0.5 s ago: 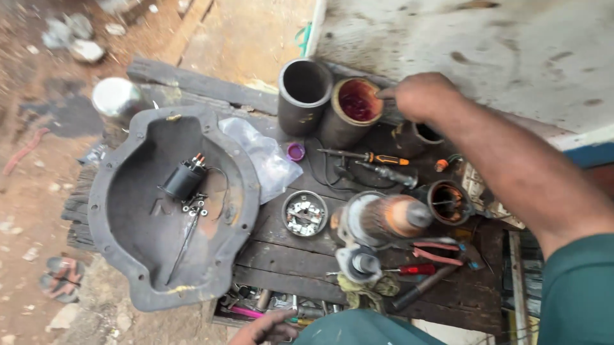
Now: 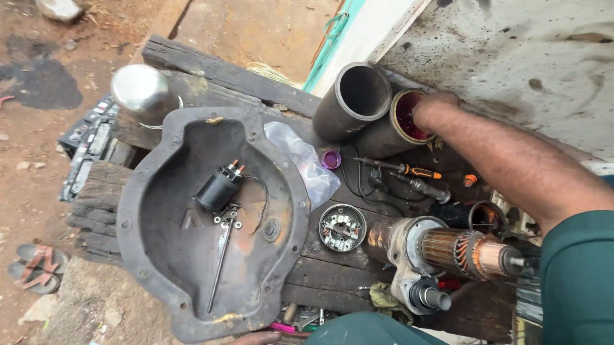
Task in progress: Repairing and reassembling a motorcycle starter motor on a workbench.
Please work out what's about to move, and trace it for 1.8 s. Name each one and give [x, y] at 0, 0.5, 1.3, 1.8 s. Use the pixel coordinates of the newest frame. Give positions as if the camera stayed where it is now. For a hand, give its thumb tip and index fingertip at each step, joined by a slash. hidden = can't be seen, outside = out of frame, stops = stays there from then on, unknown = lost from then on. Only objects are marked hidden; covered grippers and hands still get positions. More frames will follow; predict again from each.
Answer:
right hand: [427, 124]/[427, 118] [431, 134]/[425, 129] [451, 130]/[425, 129] [445, 131]/[430, 124]

